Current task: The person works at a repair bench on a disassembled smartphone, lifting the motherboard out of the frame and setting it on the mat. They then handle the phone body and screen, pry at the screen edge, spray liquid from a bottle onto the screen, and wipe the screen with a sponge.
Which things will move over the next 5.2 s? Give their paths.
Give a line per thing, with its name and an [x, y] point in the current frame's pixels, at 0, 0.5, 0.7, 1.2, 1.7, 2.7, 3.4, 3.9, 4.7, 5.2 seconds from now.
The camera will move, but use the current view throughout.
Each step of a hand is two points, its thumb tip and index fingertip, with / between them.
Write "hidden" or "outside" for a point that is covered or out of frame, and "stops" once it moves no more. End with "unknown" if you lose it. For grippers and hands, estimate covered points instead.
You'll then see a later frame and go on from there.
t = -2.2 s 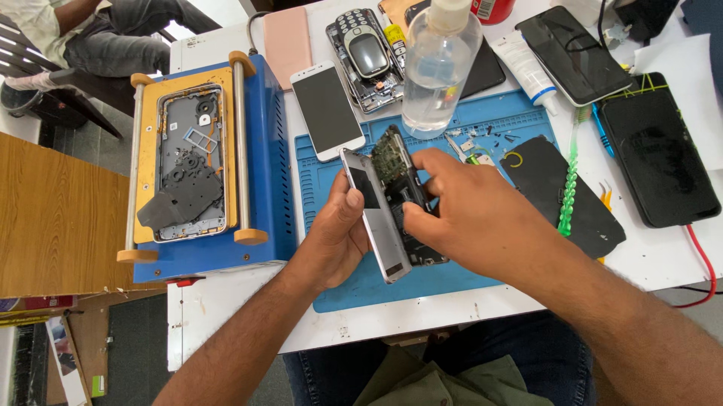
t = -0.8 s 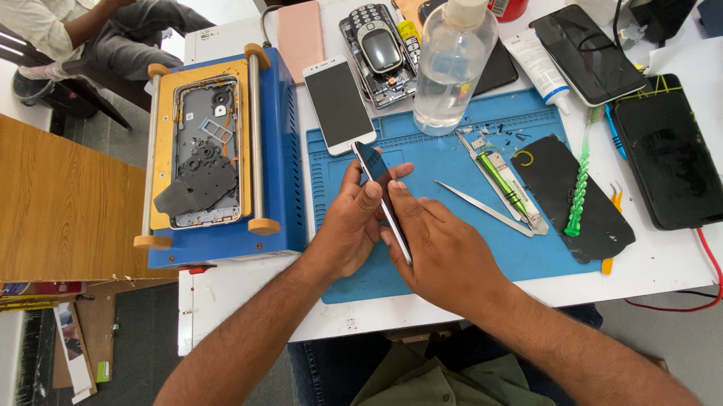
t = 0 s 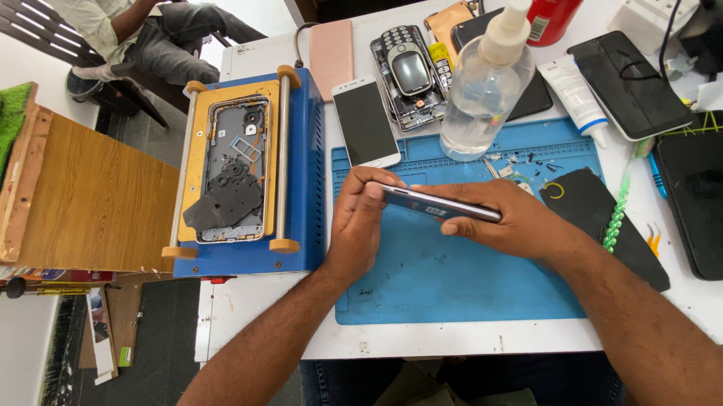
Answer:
smartphone with silver back cover: [435, 203] [428, 208] [411, 193] [407, 183] [426, 182] [418, 184] [416, 196] [420, 211] [433, 204] [424, 205]
left hand: [382, 191]/[389, 187] [407, 213]/[391, 198] [392, 197]/[378, 187] [364, 179]/[364, 175] [370, 176]/[376, 149] [358, 177]/[374, 152] [368, 184]/[409, 173] [410, 218]/[418, 207] [406, 206]/[412, 197] [410, 208]/[409, 197]
right hand: [445, 233]/[426, 194] [439, 226]/[426, 199] [471, 179]/[428, 174] [459, 202]/[446, 188] [449, 220]/[434, 158] [552, 119]/[558, 122] [447, 213]/[429, 182] [455, 220]/[438, 194] [457, 207]/[463, 194] [452, 211]/[459, 185]

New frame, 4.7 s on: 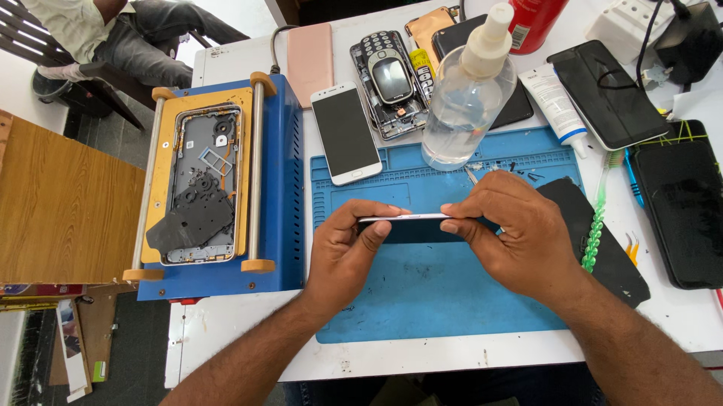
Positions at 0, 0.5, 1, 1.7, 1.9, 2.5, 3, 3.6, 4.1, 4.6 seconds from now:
smartphone with silver back cover: [418, 227] [409, 227] [409, 221] [426, 211] [427, 228] [396, 222] [399, 228] [399, 229] [410, 245] [406, 228]
left hand: [390, 228]/[396, 218] [394, 230]/[393, 219] [380, 223]/[381, 212] [388, 224]/[387, 205] [407, 251]/[403, 217] [377, 227]/[372, 201] [397, 233]/[395, 216] [391, 226]/[389, 219] [402, 231]/[406, 230] [387, 222]/[389, 218]
right hand: [443, 229]/[449, 215] [438, 233]/[445, 206] [442, 224]/[453, 215] [454, 222]/[462, 195] [448, 237]/[456, 210] [423, 246]/[424, 201] [438, 233]/[423, 214] [418, 241]/[418, 209] [424, 240]/[422, 229] [431, 233]/[429, 206]

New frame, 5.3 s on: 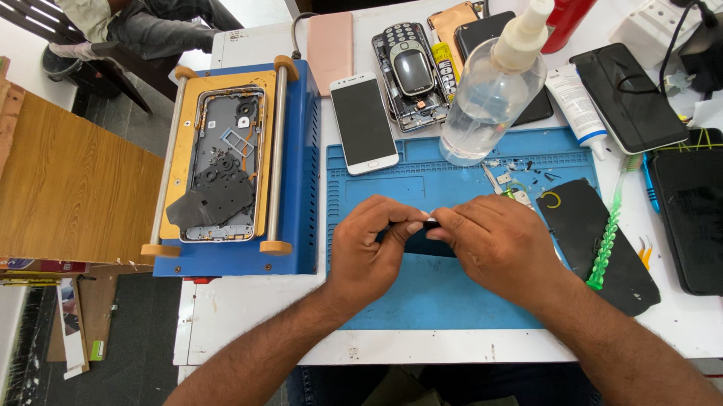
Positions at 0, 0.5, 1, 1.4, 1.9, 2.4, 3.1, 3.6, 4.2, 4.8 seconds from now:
smartphone with silver back cover: [427, 238] [423, 216] [432, 208] [428, 204] [446, 196] [458, 232] [455, 225] [442, 229] [446, 242] [445, 237]
left hand: [420, 223]/[422, 220] [396, 216]/[383, 198] [398, 229]/[377, 175] [386, 218]/[392, 197] [390, 197]/[395, 186] [442, 250]/[441, 227] [433, 243]/[436, 222] [424, 238]/[419, 174] [433, 254]/[442, 189] [431, 251]/[441, 189]
right hand: [433, 234]/[439, 216] [457, 227]/[464, 198] [466, 213]/[469, 193] [466, 204]/[471, 187] [494, 200]/[506, 174] [479, 212]/[482, 186] [486, 209]/[475, 190] [517, 188]/[473, 170] [488, 195]/[490, 204] [486, 196]/[475, 197]

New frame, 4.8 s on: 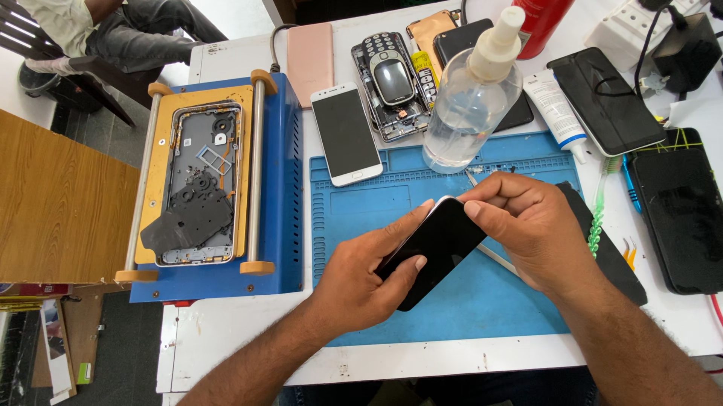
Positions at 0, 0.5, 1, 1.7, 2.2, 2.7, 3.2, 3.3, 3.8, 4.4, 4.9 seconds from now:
smartphone with silver back cover: [433, 251] [438, 257] [435, 224] [448, 223] [399, 216] [412, 242] [430, 254] [434, 254] [444, 250] stops
left hand: [420, 267]/[426, 203] [423, 269]/[432, 206] [404, 251]/[395, 181] [416, 260]/[422, 205] [392, 242]/[379, 167] [397, 240]/[404, 181] [421, 269]/[423, 196] [425, 273]/[424, 197] [429, 280]/[434, 204] stops
right hand: [472, 207]/[462, 209] [468, 209]/[465, 215] [501, 174]/[482, 171] [475, 193]/[487, 173] [450, 219]/[453, 227] [462, 224]/[465, 188] [475, 227]/[476, 221] [468, 234]/[465, 225] [456, 255]/[452, 236] [459, 245]/[454, 229] [457, 242]/[456, 225]

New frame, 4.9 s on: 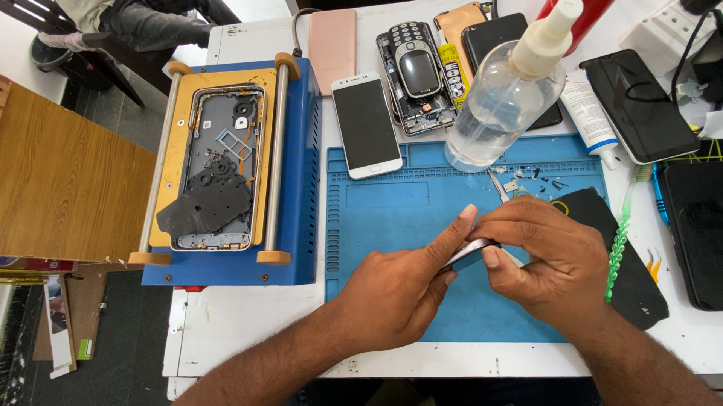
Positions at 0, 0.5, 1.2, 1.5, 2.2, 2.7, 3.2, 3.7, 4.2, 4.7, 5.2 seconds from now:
smartphone with silver back cover: [465, 255] [465, 249] [464, 250] [462, 240] [451, 221] [454, 219] [436, 280] [418, 305] stops
metal scalpel: [499, 187] [499, 187] [499, 187] [499, 187] [499, 187] [499, 187] [499, 187] [499, 187] [499, 187] [494, 240] [557, 237]
lime green precision screwdriver: hidden hidden hidden hidden hidden hidden [522, 242] [522, 242] [597, 244] [591, 244] [563, 268]
left hand: [450, 283]/[463, 206] [449, 279]/[456, 197] [450, 279]/[467, 209] [445, 266]/[449, 236] [401, 226]/[421, 195] [417, 247]/[432, 217] [420, 248]/[425, 246] [421, 286]/[395, 271] [417, 291]/[387, 276] [410, 292]/[384, 275] [408, 291]/[381, 276]
right hand: [483, 251]/[484, 234] [473, 264]/[485, 222] [511, 229]/[517, 217] [506, 209]/[504, 188] [536, 189]/[517, 168] [540, 202]/[524, 190] [517, 189]/[520, 180] [504, 252]/[523, 235] [502, 246]/[514, 242] [511, 240]/[519, 244] [567, 215]/[560, 213]

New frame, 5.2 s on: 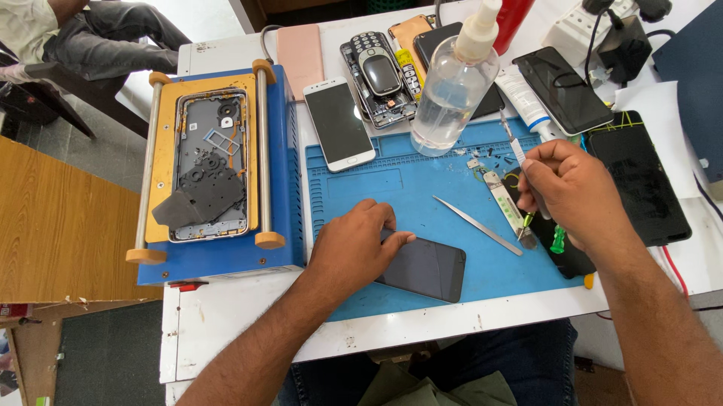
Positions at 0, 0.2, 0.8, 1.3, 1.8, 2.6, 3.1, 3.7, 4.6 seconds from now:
metal scalpel: [523, 164] [540, 145] [450, 252] [433, 237] [436, 239] [434, 240] [439, 232] [440, 230] [432, 238]
left hand: [412, 239]/[386, 234] [413, 240]/[386, 234] [407, 243]/[394, 230] [402, 250]/[397, 231] stops
right hand: [528, 164]/[522, 164] [545, 158]/[549, 150] [488, 301]/[466, 268] [482, 287]/[446, 254] [483, 283]/[451, 251] [484, 286]/[449, 254] stops

